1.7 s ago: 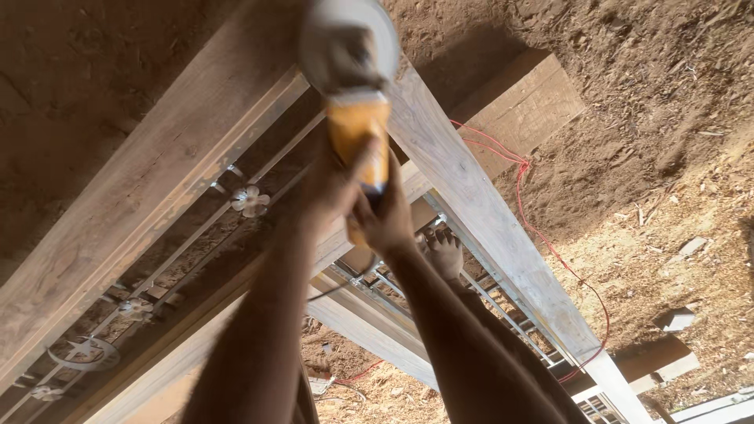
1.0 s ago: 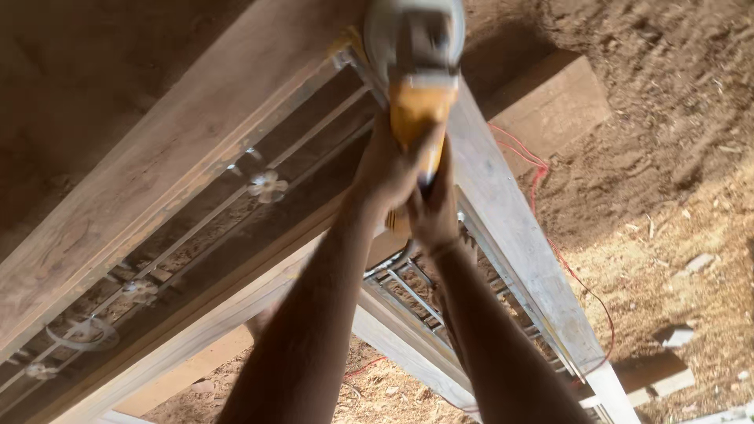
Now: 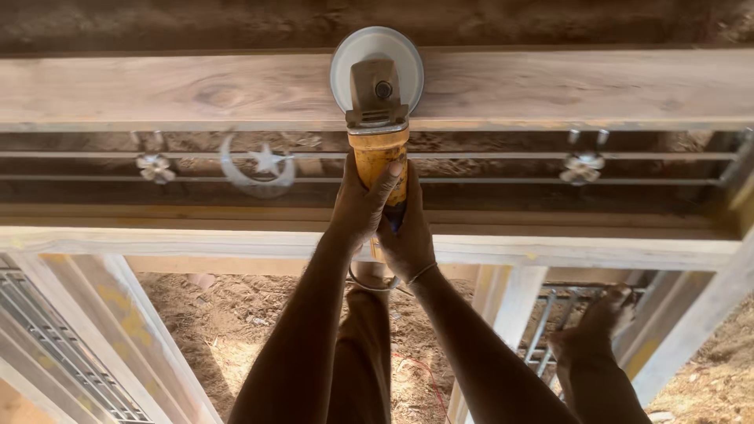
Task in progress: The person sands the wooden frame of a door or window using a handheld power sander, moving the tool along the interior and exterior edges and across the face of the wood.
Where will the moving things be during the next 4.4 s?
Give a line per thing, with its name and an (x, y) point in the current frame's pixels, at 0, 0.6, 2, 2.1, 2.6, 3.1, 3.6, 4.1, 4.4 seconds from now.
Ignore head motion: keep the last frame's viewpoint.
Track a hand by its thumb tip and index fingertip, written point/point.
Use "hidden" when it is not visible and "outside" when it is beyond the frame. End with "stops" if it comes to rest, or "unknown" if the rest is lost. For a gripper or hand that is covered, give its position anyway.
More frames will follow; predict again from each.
yellow handheld disc sander: (378, 135) (177, 131) (610, 165) (629, 169) (529, 175) (341, 172) (231, 181) (158, 165) (546, 203)
left hand: (400, 164)/(376, 142) (202, 152)/(206, 141) (637, 195)/(590, 165) (649, 197)/(601, 167) (560, 211)/(517, 172) (361, 206)/(340, 177) (231, 219)/(244, 191) (191, 204)/(214, 175) (576, 259)/(535, 204)
right hand: (375, 212)/(414, 165) (201, 199)/(211, 139) (576, 214)/(589, 194) (572, 212)/(587, 193) (502, 231)/(530, 208) (341, 242)/(371, 198) (232, 246)/(259, 203) (202, 256)/(207, 175) (534, 263)/(542, 238)

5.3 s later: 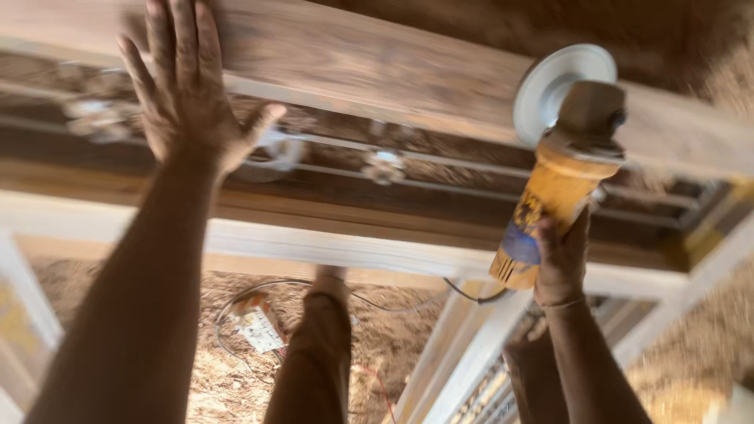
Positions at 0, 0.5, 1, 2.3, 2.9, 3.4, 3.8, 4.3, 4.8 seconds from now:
yellow handheld disc sander: (568, 165) (253, 110) (174, 104) (612, 200) (683, 179) (620, 227) (640, 184) (567, 166) (490, 137)
left hand: (293, 114)/(218, 20) (295, 148)/(293, 146) (210, 140)/(214, 121) (631, 246)/(597, 205) (699, 212)/(663, 180) (649, 262)/(621, 229) (652, 214)/(612, 185) (589, 201)/(567, 171) (504, 176)/(476, 143)
right hand: (549, 227)/(563, 188) (233, 173)/(251, 110) (192, 180)/(206, 102) (585, 242)/(611, 214) (646, 212)/(657, 192) (583, 257)/(583, 242) (593, 213)/(610, 203) (516, 206)/(548, 186) (449, 189)/(482, 161)

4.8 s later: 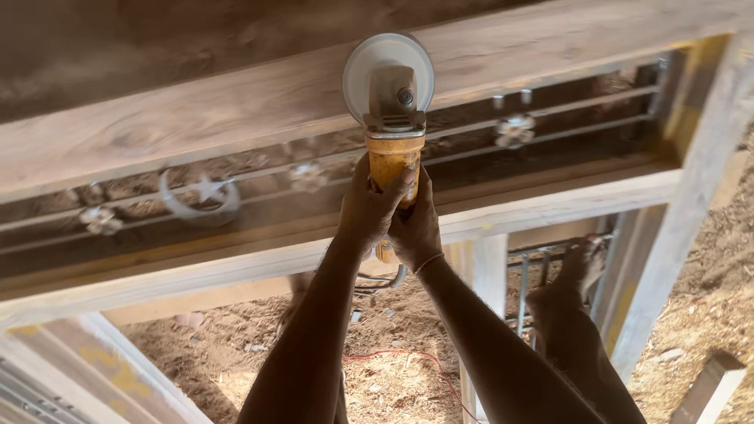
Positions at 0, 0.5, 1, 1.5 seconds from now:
yellow handheld disc sander: (395, 139) (265, 162) (108, 184) (372, 122)
left hand: (409, 173)/(390, 148) (272, 192)/(273, 175) (135, 203)/(155, 187) (393, 152)/(371, 134)
right hand: (377, 201)/(409, 160) (258, 220)/(284, 173) (141, 237)/(149, 179) (377, 187)/(404, 145)

